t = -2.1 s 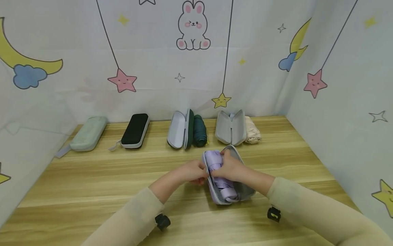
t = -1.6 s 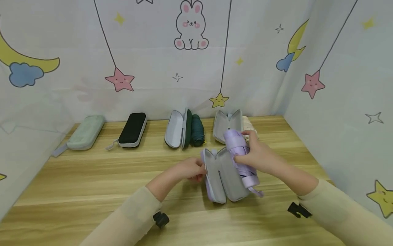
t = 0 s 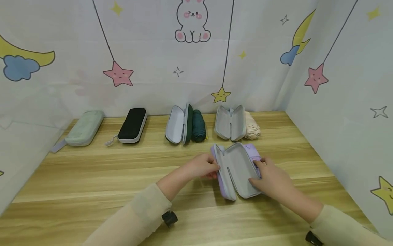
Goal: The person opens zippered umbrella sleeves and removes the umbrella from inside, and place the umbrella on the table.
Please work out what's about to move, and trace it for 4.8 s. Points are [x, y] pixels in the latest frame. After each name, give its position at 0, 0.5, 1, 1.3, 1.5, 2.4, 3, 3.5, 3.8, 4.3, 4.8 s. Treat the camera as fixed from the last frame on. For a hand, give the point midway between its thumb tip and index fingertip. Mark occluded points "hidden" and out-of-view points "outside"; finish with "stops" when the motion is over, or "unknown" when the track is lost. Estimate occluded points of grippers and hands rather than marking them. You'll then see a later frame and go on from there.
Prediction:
lavender folded umbrella: [254, 154] [256, 155] [269, 154] [279, 152] [285, 150] [303, 141] [293, 126] [287, 117] [284, 114] [284, 113] [288, 120]
lavender zippered case: [235, 172] [240, 173] [256, 172] [267, 171] [272, 168] [287, 151] [276, 133] [272, 124] [270, 120] [268, 120] [264, 122]
left hand: [215, 170] [210, 166] [197, 165] [190, 163] [188, 163] [187, 165] [187, 166] [184, 165] [181, 164] [178, 164] [177, 164]
right hand: [248, 169] [252, 171] [268, 169] [278, 167] [285, 165] [298, 152] [287, 136] [282, 129] [279, 127] [276, 119] [250, 111]

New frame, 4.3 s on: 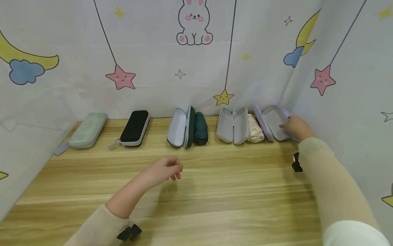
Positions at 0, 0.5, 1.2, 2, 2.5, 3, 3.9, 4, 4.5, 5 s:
lavender folded umbrella: [288, 116] [292, 124] stops
black zippered case with gray trim: [135, 128] [135, 128] [135, 128] [135, 128] [135, 128] [135, 128] [137, 128] [138, 128] [136, 134] [135, 141]
left hand: [180, 168] [178, 168] [173, 164] [156, 160] [137, 148] [129, 138] [128, 132] [127, 132] [126, 137] [125, 145]
right hand: [280, 122] [253, 114] [241, 123] [238, 121] [226, 135] [213, 153] [202, 170] [200, 171] [193, 170] [185, 161]

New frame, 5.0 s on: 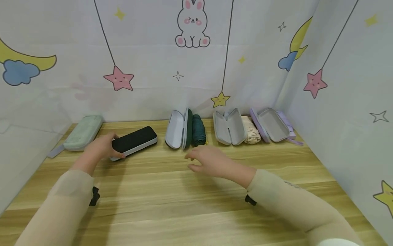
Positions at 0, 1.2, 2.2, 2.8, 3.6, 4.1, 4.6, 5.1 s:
black zippered case with gray trim: [133, 143] [150, 161] [178, 165] [197, 165] [210, 165] [209, 166] [209, 167] [209, 169]
left hand: [122, 147] [137, 165] [164, 167] [181, 166] [196, 167] [194, 157] [183, 157] [182, 164]
right hand: [184, 162] [178, 160] [189, 162] [204, 161] [219, 162] stops

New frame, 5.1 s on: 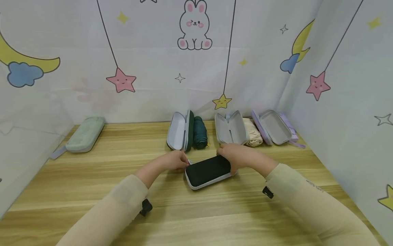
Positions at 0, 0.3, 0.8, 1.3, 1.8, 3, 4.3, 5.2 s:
black zippered case with gray trim: [210, 172] [210, 172] [210, 173] [216, 172] [220, 174] [221, 174] [215, 174] [213, 171]
left hand: [184, 166] [184, 167] [181, 170] [183, 174] [187, 175] [191, 169] [198, 174] [194, 185]
right hand: [220, 165] [220, 165] [221, 165] [230, 172] [234, 181] [224, 182] [211, 184] [205, 177]

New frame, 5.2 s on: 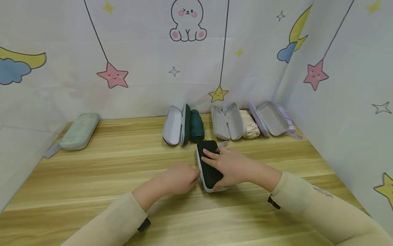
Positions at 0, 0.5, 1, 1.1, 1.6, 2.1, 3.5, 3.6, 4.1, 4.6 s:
left hand: [193, 180] [197, 190] [195, 177] [194, 172] [194, 162] [199, 160] [190, 155] stops
right hand: [203, 172] [202, 170] [201, 178] [200, 182] [200, 187] [200, 187] [221, 191] [222, 190] [221, 187] [222, 187]

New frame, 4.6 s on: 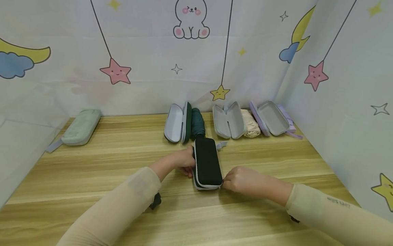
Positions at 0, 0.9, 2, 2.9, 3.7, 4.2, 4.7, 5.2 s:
black zippered case with gray trim: [208, 163] [207, 164] [206, 171] [209, 170] [221, 172] [226, 174] stops
left hand: [189, 153] [189, 155] [188, 162] [191, 167] [192, 167] stops
right hand: [222, 184] [222, 174] [218, 158] [199, 176] [216, 174] [211, 156] [206, 152] [205, 153]

